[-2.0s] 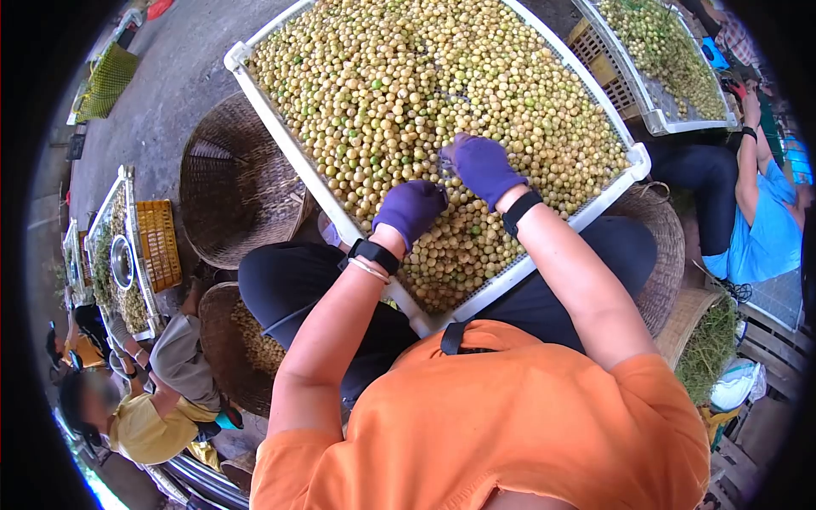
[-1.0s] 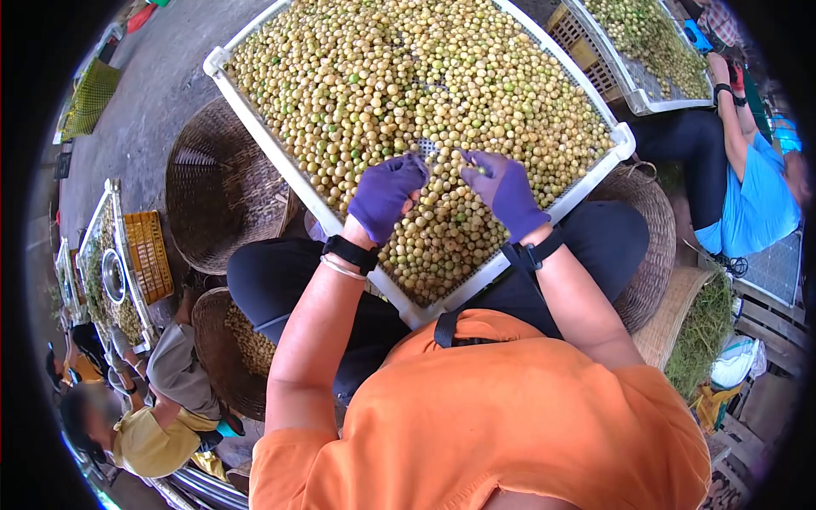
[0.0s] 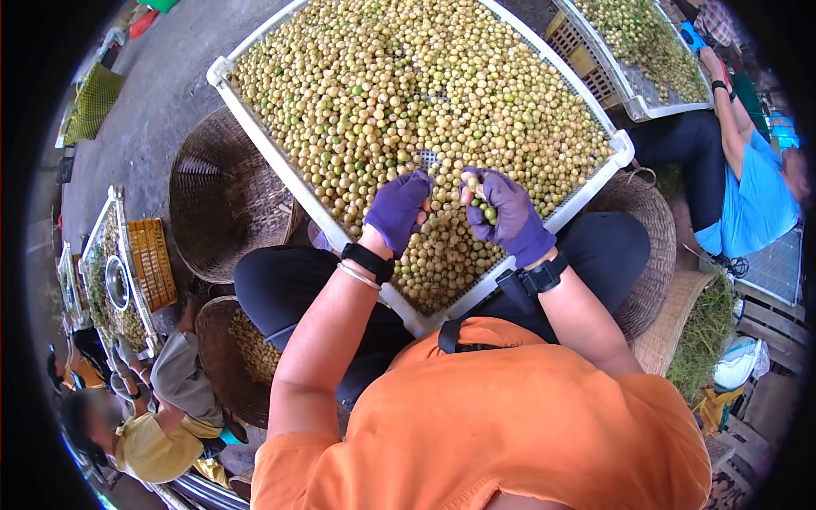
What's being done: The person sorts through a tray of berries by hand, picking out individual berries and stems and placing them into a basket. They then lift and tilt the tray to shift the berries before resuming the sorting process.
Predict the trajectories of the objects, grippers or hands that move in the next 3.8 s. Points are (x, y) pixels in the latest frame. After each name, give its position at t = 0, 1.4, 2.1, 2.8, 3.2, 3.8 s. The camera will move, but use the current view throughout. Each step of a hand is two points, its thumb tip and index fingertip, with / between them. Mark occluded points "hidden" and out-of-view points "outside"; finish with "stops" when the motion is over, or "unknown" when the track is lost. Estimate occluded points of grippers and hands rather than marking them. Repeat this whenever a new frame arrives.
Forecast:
handful of green berries: (483, 204) (586, 219) hidden hidden hidden hidden
left hand: (424, 185)/(432, 196) (402, 152)/(415, 149) (260, 178)/(263, 170) (267, 223)/(267, 220) (289, 212)/(281, 185) (311, 187)/(316, 185)
right hand: (481, 180)/(467, 180) (600, 192)/(583, 187) (613, 211)/(613, 198) (528, 189)/(535, 183) (516, 191)/(524, 187) (519, 233)/(525, 244)

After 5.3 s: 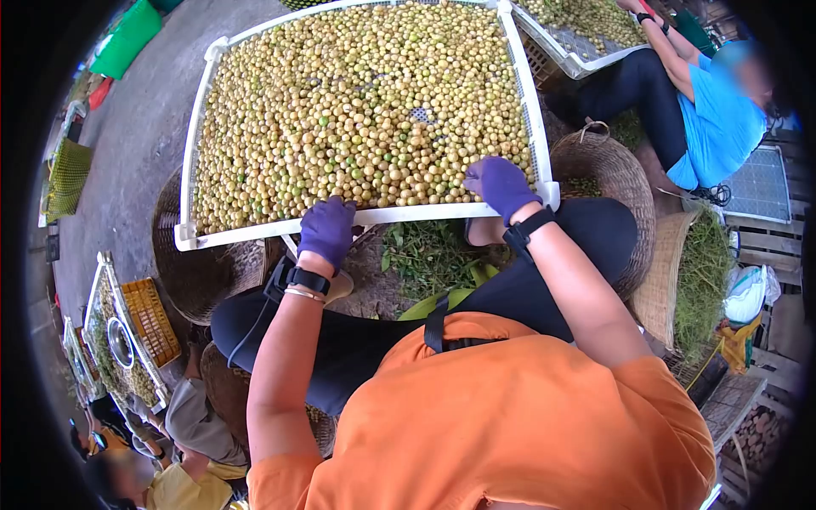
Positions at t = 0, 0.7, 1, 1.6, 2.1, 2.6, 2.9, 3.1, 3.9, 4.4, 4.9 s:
white mesh tray of berries: (361, 112) (351, 155) stops
left hand: (348, 220)/(347, 211) (395, 236)/(384, 203) (423, 189)/(420, 163) (417, 223)/(417, 206) (418, 179)/(422, 175) (418, 186)/(418, 188) (417, 197)/(418, 194) (412, 190)/(413, 178) (402, 200)/(404, 202) (396, 208)/(405, 213) (451, 220)/(454, 216)
right hand: (465, 181)/(473, 178) (468, 256)/(477, 252) (447, 178)/(452, 172) (444, 204)/(444, 201) (450, 211)/(447, 198) (453, 206)/(455, 189) (478, 169)/(465, 174) (435, 174)/(436, 170) (530, 173)/(517, 174) (499, 206)/(503, 203) (454, 226)/(467, 223)

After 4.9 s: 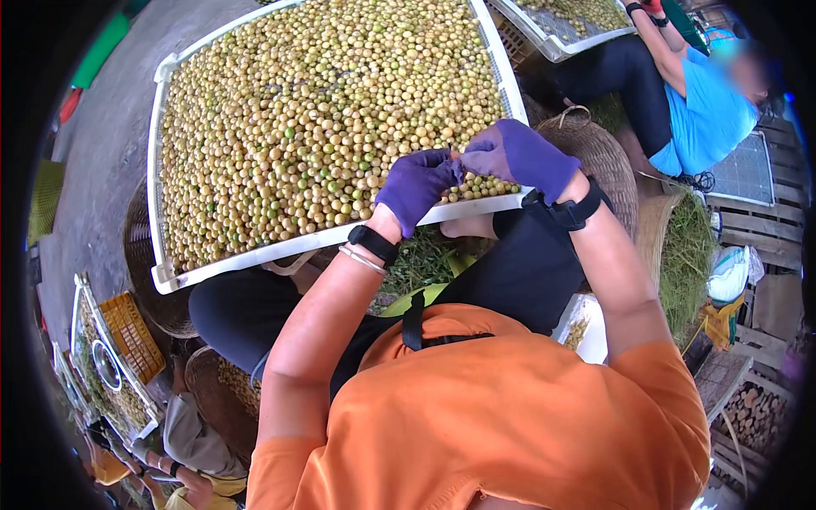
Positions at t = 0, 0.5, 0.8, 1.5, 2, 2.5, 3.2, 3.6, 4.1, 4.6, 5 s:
left hand: (460, 160)/(463, 161) (425, 165)/(416, 150) (414, 189)/(416, 183) (320, 170)/(328, 172) (325, 186)/(332, 183) (422, 149)/(417, 148) (431, 142)/(421, 141) (422, 143)/(418, 142) (334, 174)/(340, 181) (267, 207)/(274, 207) (311, 211)/(310, 206)
right hand: (465, 162)/(478, 162) (503, 201)/(503, 195) (510, 180)/(514, 179) (498, 178)/(500, 179) (496, 179)/(497, 180) (547, 148)/(556, 142) (444, 126)/(443, 122) (460, 119)/(462, 117) (517, 204)/(513, 180) (361, 271)/(348, 252) (367, 211)/(363, 197)

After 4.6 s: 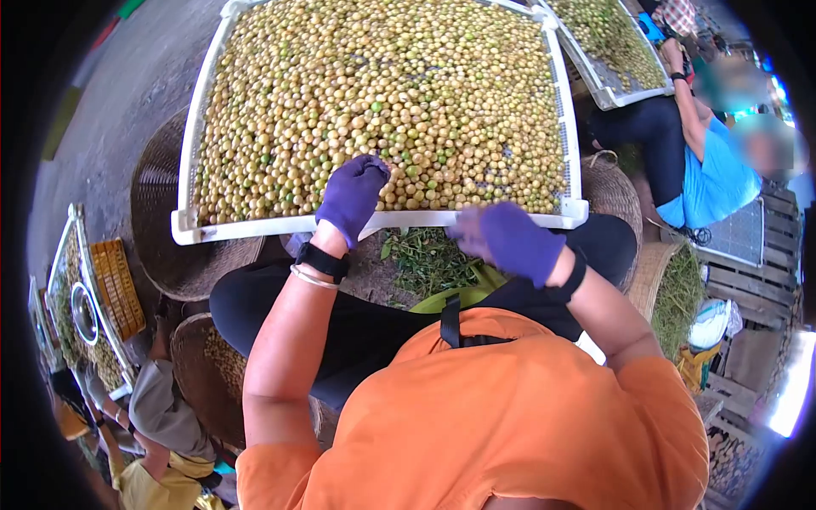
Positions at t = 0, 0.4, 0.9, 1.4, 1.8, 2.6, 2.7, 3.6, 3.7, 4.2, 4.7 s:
left hand: (388, 166)/(391, 168) (419, 184)/(416, 180) (433, 160)/(439, 170) (451, 218)/(453, 222) (451, 203)/(446, 194) (444, 139)/(437, 148) (447, 144)/(438, 144) (456, 176)/(448, 178) (464, 176)/(454, 176) (454, 127)/(457, 134) (458, 121)/(453, 120)
right hand: (472, 245)/(462, 226) (471, 195)/(468, 181) (443, 180)/(435, 152) (481, 182)/(477, 165) (447, 167)/(450, 150) (462, 154)/(461, 148) (460, 157)/(462, 151) (475, 127)/(474, 128) (484, 138)/(487, 140) (463, 129)/(465, 124) (482, 140)/(482, 137)

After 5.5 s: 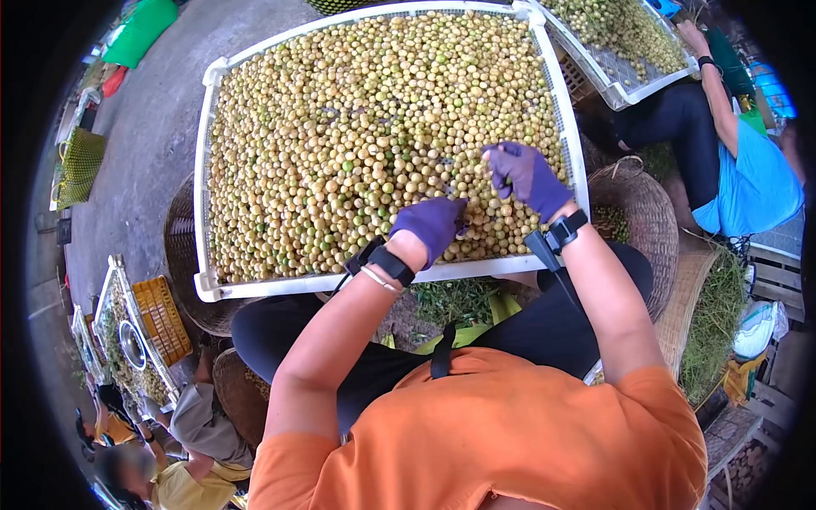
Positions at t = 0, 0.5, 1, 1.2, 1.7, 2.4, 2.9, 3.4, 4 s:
handful of green berries: hidden hidden hidden (412, 151) (434, 160) (464, 174) (470, 182) hidden hidden
left hand: (456, 210)/(453, 206) (451, 169)/(448, 167) (435, 154)/(439, 160) (415, 129)/(420, 135) (455, 158)/(450, 160) (438, 152)/(463, 161) (434, 162)/(465, 162) (458, 183)/(463, 174) (426, 162)/(477, 165)
right hand: (487, 156)/(483, 164) (487, 148)/(486, 159) (470, 175)/(477, 167) (475, 153)/(475, 157) (496, 140)/(488, 146) (498, 159)/(484, 166) (493, 179)/(491, 173) (492, 181)/(491, 180) (467, 200)/(474, 179)

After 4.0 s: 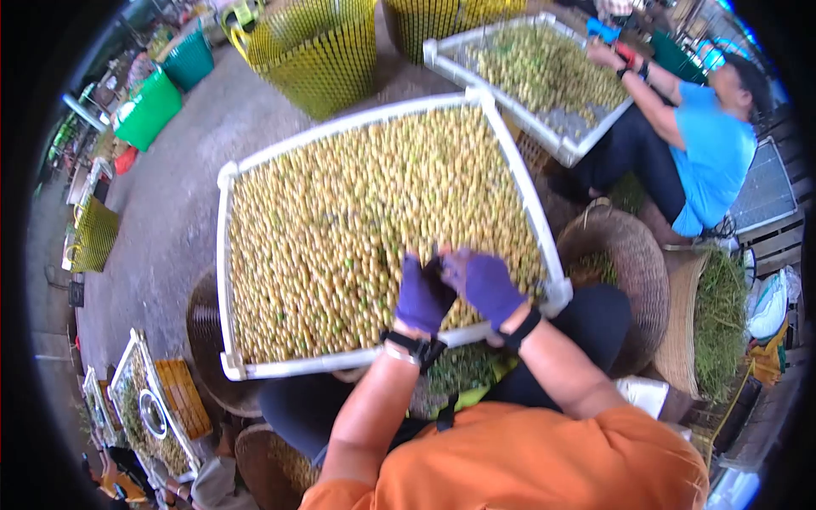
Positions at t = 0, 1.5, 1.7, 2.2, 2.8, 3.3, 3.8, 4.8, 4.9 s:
handful of green berries: hidden (532, 265) (616, 240) hidden hidden hidden hidden hidden hidden
left hand: (408, 251)/(449, 246) (418, 287)/(424, 258) (352, 284)/(359, 278) (382, 311)/(379, 299) (383, 314)/(385, 311) (410, 332)/(410, 319) (427, 312)/(423, 310) (361, 317)/(359, 309) (373, 320)/(369, 310)
right hand: (445, 276)/(448, 258) (534, 244)/(527, 239) (612, 222)/(611, 213) (437, 295)/(431, 277) (451, 284)/(448, 276) (435, 294)/(433, 293) (442, 308)/(447, 306) (410, 306)/(407, 298) (403, 318)/(398, 311)

